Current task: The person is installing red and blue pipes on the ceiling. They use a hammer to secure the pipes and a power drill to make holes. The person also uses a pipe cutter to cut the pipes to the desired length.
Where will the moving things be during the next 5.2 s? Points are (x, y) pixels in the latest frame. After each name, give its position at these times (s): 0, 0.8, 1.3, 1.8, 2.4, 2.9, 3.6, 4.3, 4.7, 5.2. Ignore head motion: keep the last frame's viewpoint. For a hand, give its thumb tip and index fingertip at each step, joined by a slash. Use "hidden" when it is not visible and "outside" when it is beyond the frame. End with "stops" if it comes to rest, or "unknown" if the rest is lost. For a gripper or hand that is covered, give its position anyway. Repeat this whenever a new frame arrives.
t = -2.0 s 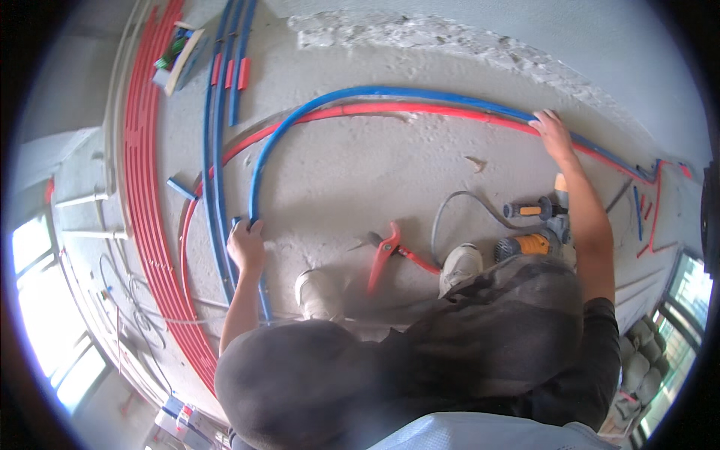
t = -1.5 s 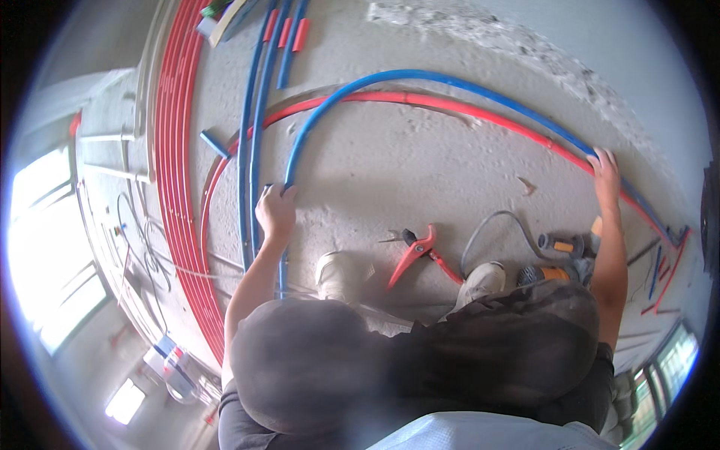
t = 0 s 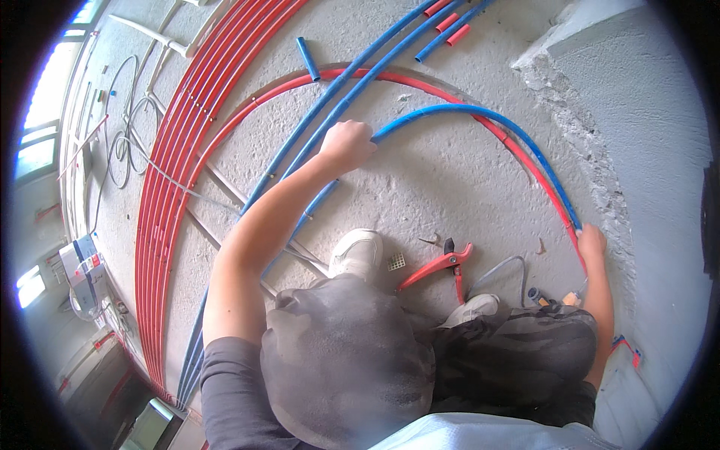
long curved blue pipe: (495, 117) (518, 134) (518, 134) (516, 130) (514, 128) (507, 119) (492, 109) stops
short blue pipe coupling: (307, 58) (330, 48) (371, 124) (335, 159) (326, 152) (340, 139) (351, 166) (341, 167) (349, 166) (348, 167)
left hand: (371, 146)/(362, 143) (337, 68)/(317, 61) (356, 157)/(360, 159) (333, 177)/(336, 169) (329, 161)/(336, 153) (338, 139)/(348, 133) (326, 204)/(322, 189) stops
right hand: (579, 232)/(584, 232) (371, 177)/(381, 175) (382, 127)/(375, 123) (357, 146)/(360, 148) (380, 142)/(369, 134) (360, 119)/(347, 125) (370, 165)/(367, 156) (359, 164)/(354, 154) (369, 159)/(364, 151) (361, 159)/(353, 153)

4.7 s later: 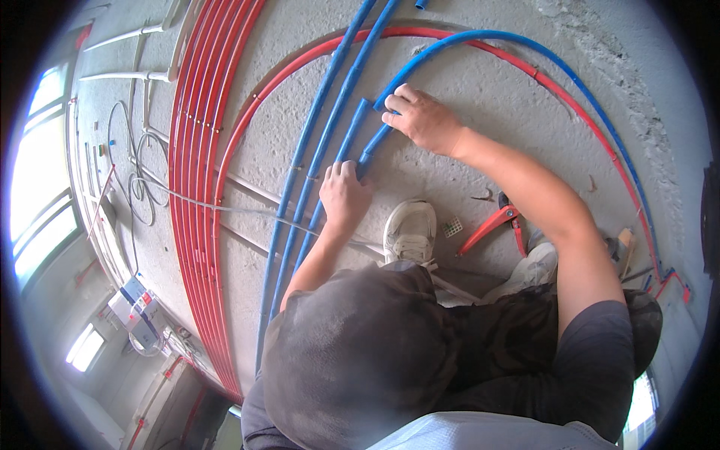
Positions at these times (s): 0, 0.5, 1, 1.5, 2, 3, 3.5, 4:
long curved blue pipe: (518, 38) (522, 39) (532, 42) (532, 42) (596, 88) (605, 117) (589, 88) (515, 44)
short blue pipe coupling: (379, 137) (377, 138) (379, 132) (378, 129) hidden hidden hidden (364, 155)
left hand: (363, 180)/(354, 168) (365, 178)/(354, 167) (380, 156)/(365, 147) (374, 150)/(364, 148) (390, 91)/(383, 82) (346, 124)/(344, 117) (349, 136)/(344, 127) (367, 133)/(367, 124)
right hand: (398, 124)/(390, 117) (389, 126)/(379, 121) (403, 124)/(394, 113) (401, 128)/(392, 122) (432, 152)/(424, 125) (618, 164)/(621, 160) (619, 159)/(620, 149) (626, 160)/(628, 154)

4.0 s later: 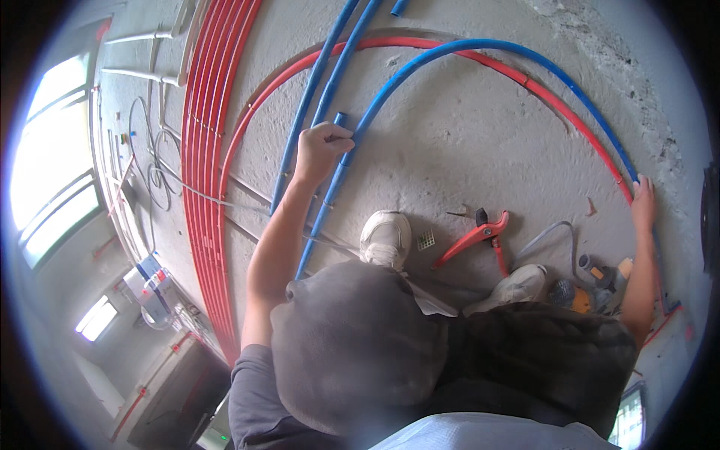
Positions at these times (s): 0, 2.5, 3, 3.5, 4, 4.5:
long curved blue pipe: (512, 47) (587, 125) (584, 124) (558, 112) (524, 59) (488, 42)
right hand: (639, 181)/(641, 174) (621, 180)/(629, 177) (622, 180)/(632, 178) (622, 184)/(631, 180) (629, 184)/(635, 180) (640, 178)/(644, 174)

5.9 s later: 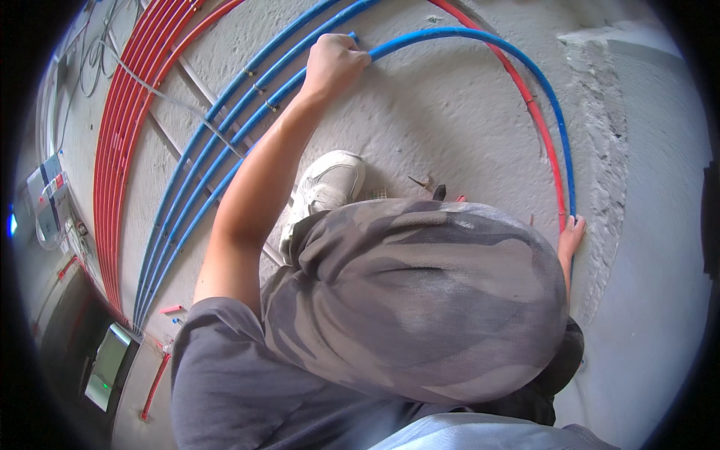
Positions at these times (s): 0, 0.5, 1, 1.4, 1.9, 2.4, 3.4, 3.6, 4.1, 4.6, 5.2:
long curved blue pipe: (518, 53) (548, 102) (550, 134) (541, 140) (544, 136) (538, 130) (545, 137) (546, 130) (519, 68) (507, 51) (509, 52)
left hand: (364, 57)/(358, 58) (349, 56)/(344, 60) (321, 59)/(319, 60) (305, 70)/(304, 54) (307, 71)/(311, 60) (294, 60)/(290, 55) (316, 49)/(302, 69) (320, 60)/(313, 67) (339, 66)/(339, 61) (363, 59)/(355, 62) (362, 59)/(356, 59)
right hand: (571, 216)/(576, 215) (565, 215)/(568, 215) (560, 213)/(566, 214) (559, 215)/(565, 212) (559, 210)/(566, 203) (561, 207)/(567, 201) (562, 205)/(568, 201) (561, 206)/(567, 200) (566, 211)/(569, 205) stops

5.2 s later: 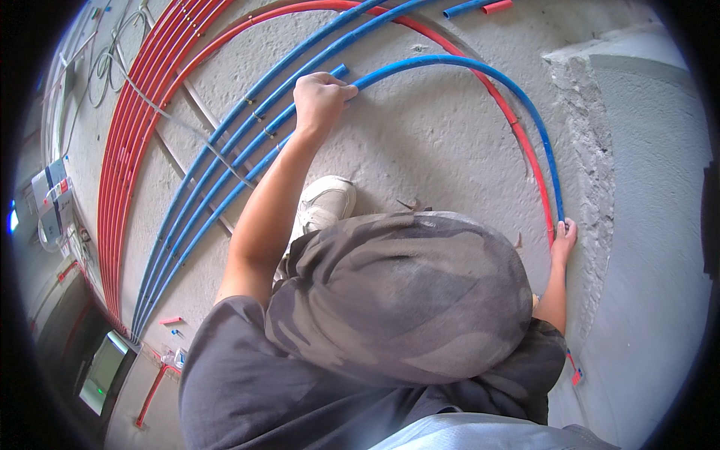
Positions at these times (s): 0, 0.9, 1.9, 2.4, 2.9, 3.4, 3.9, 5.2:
long curved blue pipe: (495, 74) (541, 148) (495, 82) (488, 72) (496, 76) (538, 153) (519, 153) (498, 79)
left hand: (353, 89)/(347, 89) (326, 85)/(325, 85) (341, 97)/(338, 95) (350, 96)/(348, 93) (350, 92)/(345, 91) (313, 86)/(311, 82) (298, 68)/(293, 66) (341, 93)/(342, 90)

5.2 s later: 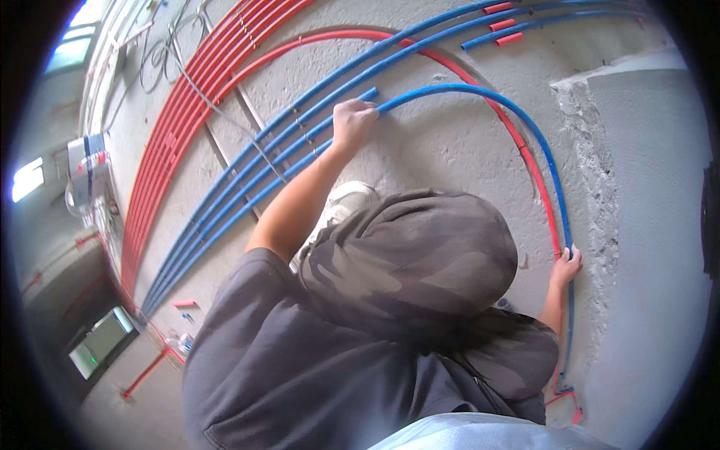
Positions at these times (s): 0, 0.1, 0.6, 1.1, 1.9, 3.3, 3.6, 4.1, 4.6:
long curved blue pipe: (512, 107) (510, 102) (506, 98) (507, 96) (525, 112) (555, 185) (548, 159) (539, 142) (539, 141)
red pipe cutter: hidden hidden hidden hidden hidden (433, 240) (440, 218) (453, 173) (407, 150)
left hand: (373, 112)/(374, 110) (377, 111)/(377, 111) (379, 111)/(379, 111) (382, 106)/(379, 108) (382, 103)/(379, 105) (367, 96)/(367, 93) (375, 97)/(376, 93) (381, 102)/(378, 102) (380, 100)/(374, 101)
right hand: (566, 249)/(572, 245) (568, 248)/(574, 244) (571, 249)/(576, 246) (572, 250)/(577, 247) (572, 248)/(576, 245) (424, 262)/(439, 262) (456, 242)/(465, 242) (441, 204)/(481, 174) (397, 174)/(408, 180)

